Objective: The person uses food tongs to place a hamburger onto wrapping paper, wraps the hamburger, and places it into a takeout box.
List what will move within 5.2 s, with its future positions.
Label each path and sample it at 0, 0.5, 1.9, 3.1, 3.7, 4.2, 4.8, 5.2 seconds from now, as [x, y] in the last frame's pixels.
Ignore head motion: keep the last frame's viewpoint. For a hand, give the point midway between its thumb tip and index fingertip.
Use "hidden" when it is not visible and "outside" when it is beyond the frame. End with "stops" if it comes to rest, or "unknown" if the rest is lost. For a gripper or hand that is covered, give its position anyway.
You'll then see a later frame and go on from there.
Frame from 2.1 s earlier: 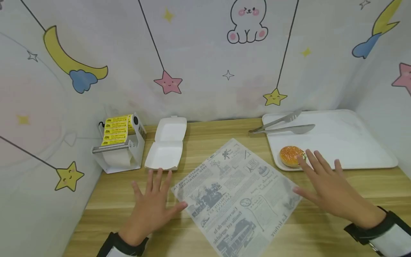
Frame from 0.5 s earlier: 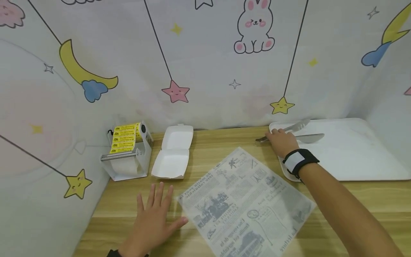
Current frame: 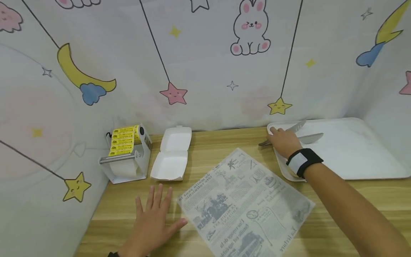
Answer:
metal food tongs: [293, 135] [291, 135] [317, 154] [334, 183] [333, 188] [330, 186] [309, 185] [279, 200]
sesame bun hamburger: [299, 166] [299, 166] [299, 166] [299, 166] [304, 165] [303, 165] [275, 163] [247, 183]
left hand: [176, 202] [179, 201] [184, 200] unknown
right hand: [268, 141] [280, 140] [324, 164] [348, 193] [343, 195] [334, 194] [315, 196] [290, 208]

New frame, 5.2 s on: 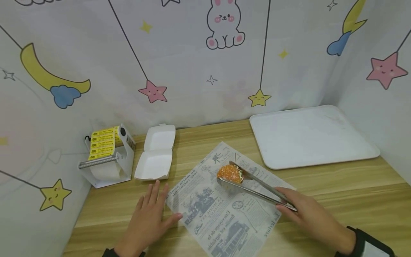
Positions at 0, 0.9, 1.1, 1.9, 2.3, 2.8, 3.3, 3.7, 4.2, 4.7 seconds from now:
metal food tongs: [259, 189] [264, 195] [266, 189] [319, 153] [317, 157] [319, 159] [321, 163] stops
sesame bun hamburger: [230, 176] [228, 186] stops
right hand: [271, 196] [274, 201] [279, 196] [325, 166] [322, 169] [324, 176] [282, 186] [262, 199] unknown

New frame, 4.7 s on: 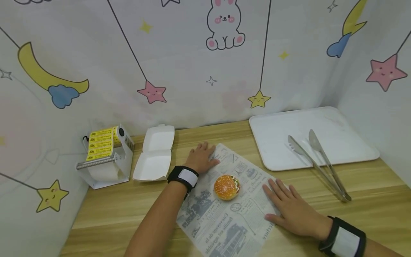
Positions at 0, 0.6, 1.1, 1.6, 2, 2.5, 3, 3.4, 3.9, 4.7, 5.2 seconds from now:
left hand: [213, 152] [217, 149] [219, 160] [215, 194] [220, 207] [225, 195] [226, 195] [225, 193] [223, 197] stops

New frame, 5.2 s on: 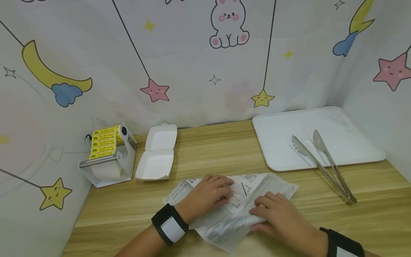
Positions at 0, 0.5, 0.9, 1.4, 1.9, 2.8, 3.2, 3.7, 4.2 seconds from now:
newsprint-pattern wrapping paper: [233, 205] [233, 205] [234, 202] [233, 196] [235, 193] [230, 193] [230, 193] [230, 195] [233, 196]
left hand: [226, 198] [226, 199] [227, 197] [224, 193] [227, 193] [223, 173] [219, 167] [220, 177] [229, 192]
right hand: [246, 220] [252, 218] [254, 198] [244, 177] [246, 180] [237, 184] [238, 186] stops

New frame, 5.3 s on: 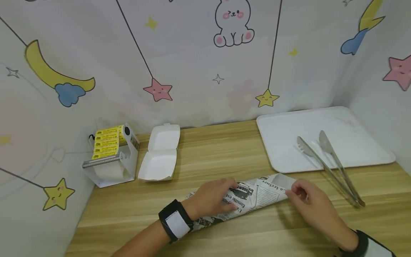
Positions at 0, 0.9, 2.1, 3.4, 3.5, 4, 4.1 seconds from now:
newsprint-pattern wrapping paper: [240, 198] [240, 199] [241, 200] [234, 201] [234, 202] [231, 203] [231, 204]
left hand: [233, 195] [233, 196] [237, 197] [235, 198] [234, 199] [219, 194] [215, 194]
right hand: [282, 191] [259, 189] [255, 184] [247, 189] [246, 189] [244, 190] [239, 194]

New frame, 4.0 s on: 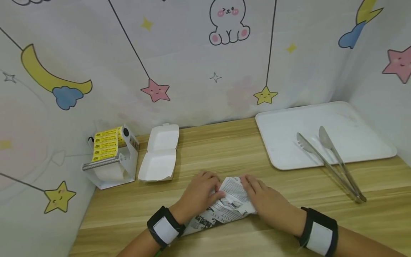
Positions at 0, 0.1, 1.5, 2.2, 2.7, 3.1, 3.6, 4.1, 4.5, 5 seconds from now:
newsprint-pattern wrapping paper: [231, 202] [230, 202] [228, 204] [222, 204] [219, 203] [218, 202] [218, 200] [225, 197] [233, 195] [239, 192]
left hand: [218, 193] [215, 193] [212, 196] [196, 184] [181, 200] [181, 186] [189, 188] [203, 186] [218, 185] [229, 186]
right hand: [243, 189] [239, 193] [234, 196] [235, 197] [235, 195] [234, 195] [234, 194] [234, 194] [235, 194] [235, 198]

